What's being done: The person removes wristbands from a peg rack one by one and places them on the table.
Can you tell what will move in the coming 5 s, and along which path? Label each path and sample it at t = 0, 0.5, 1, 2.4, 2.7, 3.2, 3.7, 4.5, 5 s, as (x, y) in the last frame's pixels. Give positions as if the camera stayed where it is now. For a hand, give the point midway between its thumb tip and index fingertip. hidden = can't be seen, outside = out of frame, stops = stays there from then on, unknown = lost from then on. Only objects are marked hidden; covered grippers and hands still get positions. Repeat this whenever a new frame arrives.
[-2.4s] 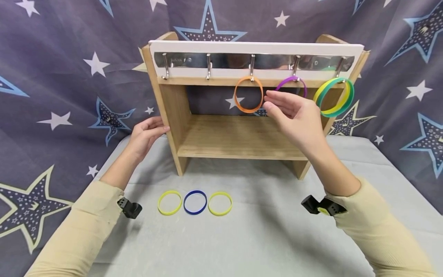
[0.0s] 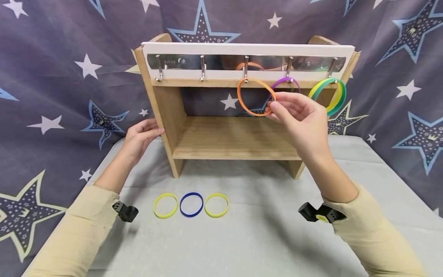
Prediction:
orange wristband: (256, 98) (255, 97) (251, 101) (245, 146) (238, 160) (236, 181) (238, 195) (241, 204) (243, 207)
right hand: (265, 101) (263, 103) (255, 111) (252, 142) (245, 156) (241, 176) (243, 191) (246, 198) (248, 202)

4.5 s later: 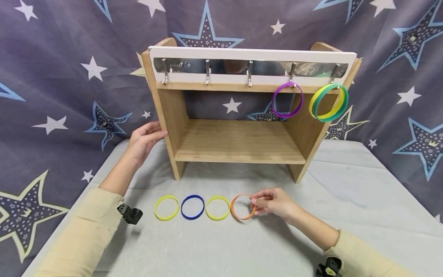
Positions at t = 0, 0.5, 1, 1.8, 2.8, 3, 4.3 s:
right hand: (247, 200) (250, 205) (256, 201) (268, 181) (283, 162) (288, 156) (298, 111)

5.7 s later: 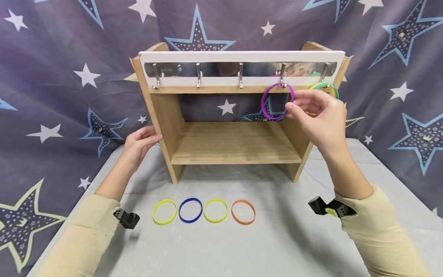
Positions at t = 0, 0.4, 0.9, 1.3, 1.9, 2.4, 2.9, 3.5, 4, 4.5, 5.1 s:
purple wristband: (278, 102) (281, 98) (283, 95) (283, 102) (283, 124) (283, 144) (282, 157) (274, 176) (270, 189) (267, 204) (266, 208)
right hand: (284, 101) (287, 96) (291, 93) (290, 100) (291, 122) (290, 142) (288, 154) (279, 169) (273, 181) (269, 194) (268, 199)

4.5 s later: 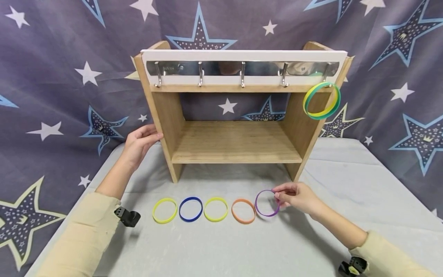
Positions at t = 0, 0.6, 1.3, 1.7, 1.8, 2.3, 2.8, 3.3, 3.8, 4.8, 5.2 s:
green wristband: (323, 101) (323, 101) (323, 101) (323, 101) (323, 101) (323, 101) (326, 100) (327, 102) (328, 99) (313, 119) (308, 130)
right hand: (269, 193) (269, 198) (277, 179) (291, 158) (293, 155) (311, 132) (320, 120) (323, 120) (332, 109) (320, 121) (317, 129)

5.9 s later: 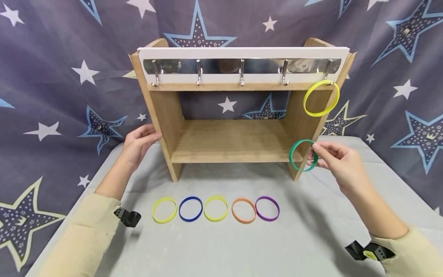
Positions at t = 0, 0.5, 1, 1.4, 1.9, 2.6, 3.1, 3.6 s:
green wristband: (304, 155) (302, 171) (299, 183) (295, 194) (295, 204) (294, 209) stops
right hand: (307, 147) (302, 162) (299, 172) (295, 183) (292, 192) (295, 199) (300, 195) (308, 177)

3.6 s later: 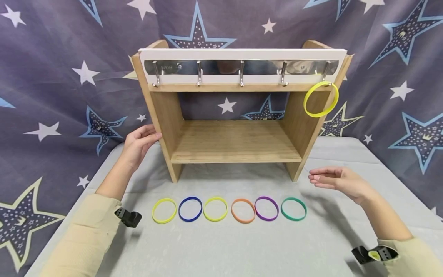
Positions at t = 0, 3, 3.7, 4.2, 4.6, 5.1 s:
yellow wristband: (321, 99) (328, 104) (310, 136) (305, 151) (305, 162) (309, 179)
right hand: (307, 177) (329, 111) (316, 134) (311, 148) (310, 160) (315, 175)

